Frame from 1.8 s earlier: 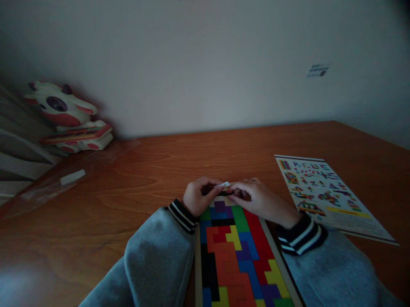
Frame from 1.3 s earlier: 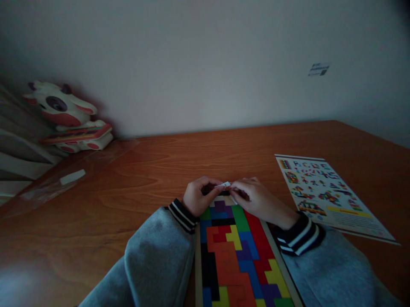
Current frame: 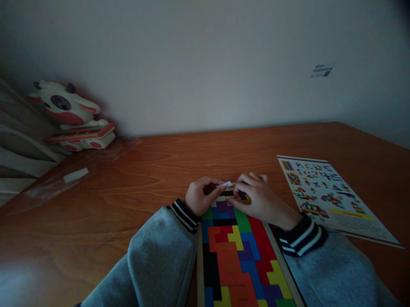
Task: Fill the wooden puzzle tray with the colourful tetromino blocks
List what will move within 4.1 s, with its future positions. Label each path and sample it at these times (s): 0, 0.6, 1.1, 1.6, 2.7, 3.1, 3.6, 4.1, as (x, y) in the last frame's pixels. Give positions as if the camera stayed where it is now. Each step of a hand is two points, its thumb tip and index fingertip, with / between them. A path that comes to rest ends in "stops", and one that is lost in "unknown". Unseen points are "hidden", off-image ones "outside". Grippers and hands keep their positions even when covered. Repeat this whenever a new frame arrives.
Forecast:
white tetromino block: (227, 184) (228, 184) (227, 185) (227, 185) (227, 184) (228, 184) (232, 183) (233, 195)
right hand: (231, 199)/(237, 198) (230, 200)/(237, 199) (234, 194)/(237, 197) (233, 199)/(236, 202) (232, 196)/(232, 196) (231, 192)/(231, 190) (237, 182)/(235, 185) (235, 193)/(231, 191)

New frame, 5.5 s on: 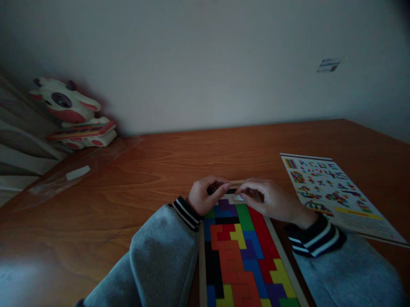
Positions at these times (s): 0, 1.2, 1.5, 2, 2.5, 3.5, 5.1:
wooden puzzle tray: (242, 250) (242, 250) (242, 250) (242, 250) (244, 256) (228, 229) (209, 179)
pile of colourful tetromino blocks: (240, 250) (240, 250) (240, 250) (240, 250) (242, 255) (227, 227) (208, 180)
left hand: (231, 188)/(230, 185) (229, 185)/(228, 188) (227, 184)/(227, 187) (203, 183)/(203, 184) (212, 302)/(204, 254) (209, 297)/(195, 245) (199, 233)/(198, 214)
right hand: (241, 195)/(237, 196) (236, 194)/(239, 186) (235, 190)/(239, 185) (262, 184)/(256, 185) (286, 260)/(269, 234) (255, 235)/(250, 217) (208, 204)/(212, 178)

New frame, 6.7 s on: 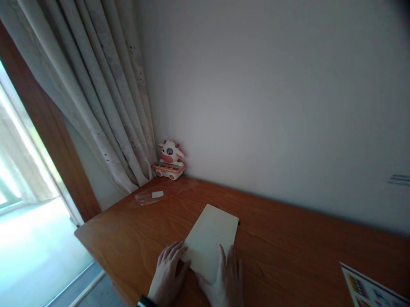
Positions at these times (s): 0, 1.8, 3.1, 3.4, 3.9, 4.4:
wooden puzzle tray: (210, 239) (288, 289) (256, 264) (271, 277) (259, 269) (267, 276)
left hand: (188, 261)/(188, 248) outside outside/(241, 300) outside outside/(241, 292) outside/(238, 283)
right hand: (199, 271)/(221, 246) outside outside/(289, 301) outside outside outside

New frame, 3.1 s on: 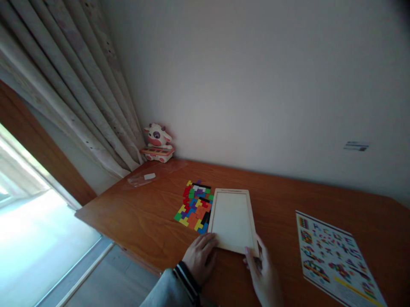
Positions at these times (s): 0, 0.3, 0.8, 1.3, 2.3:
wooden puzzle tray: (232, 219) (242, 225) (234, 222) (240, 226) (240, 230)
left hand: (212, 253)/(219, 243) (217, 264)/(225, 251) (219, 262)/(220, 238) (220, 261)/(218, 233) (218, 265)/(215, 237)
right hand: (248, 250)/(254, 239) (260, 260)/(267, 250) (251, 257)/(255, 243) (257, 264)/(260, 248) (254, 268)/(266, 250)

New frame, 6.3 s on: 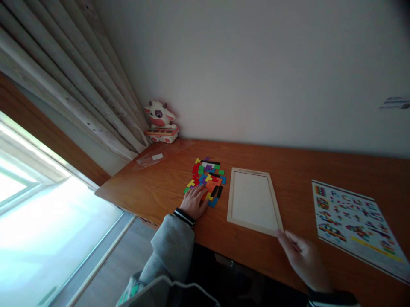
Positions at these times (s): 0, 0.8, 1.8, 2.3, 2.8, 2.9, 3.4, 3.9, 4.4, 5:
left hand: (208, 199)/(209, 190) (206, 201)/(208, 193) (199, 186)/(199, 177) (196, 182)/(200, 180) (195, 186)/(201, 179) (196, 185)/(201, 179) (197, 178)/(199, 174) (198, 178)/(201, 175) stops

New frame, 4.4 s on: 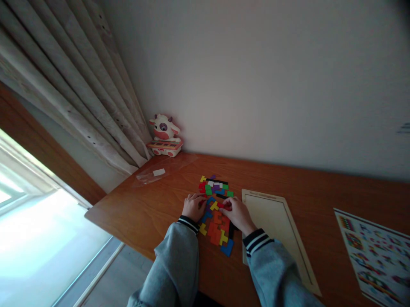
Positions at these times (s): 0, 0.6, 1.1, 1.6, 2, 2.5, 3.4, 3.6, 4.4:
red tetromino block: (224, 206) (231, 209) (254, 245) (270, 261) (284, 275) (292, 271) (295, 268) (294, 268) (290, 261)
red tetromino block: (202, 203) (204, 203) (205, 202) (208, 204) (211, 206) (215, 208) (273, 251) stops
left hand: (205, 201)/(207, 200) (206, 202)/(209, 198) (208, 203)/(210, 198) (208, 202)/(211, 199) (205, 202)/(211, 197) (219, 208)/(223, 205) (283, 282)/(288, 273) (281, 281)/(286, 271) (279, 281)/(283, 264)
right hand: (221, 208)/(224, 206) (227, 207)/(228, 208) (252, 248)/(252, 245) unknown

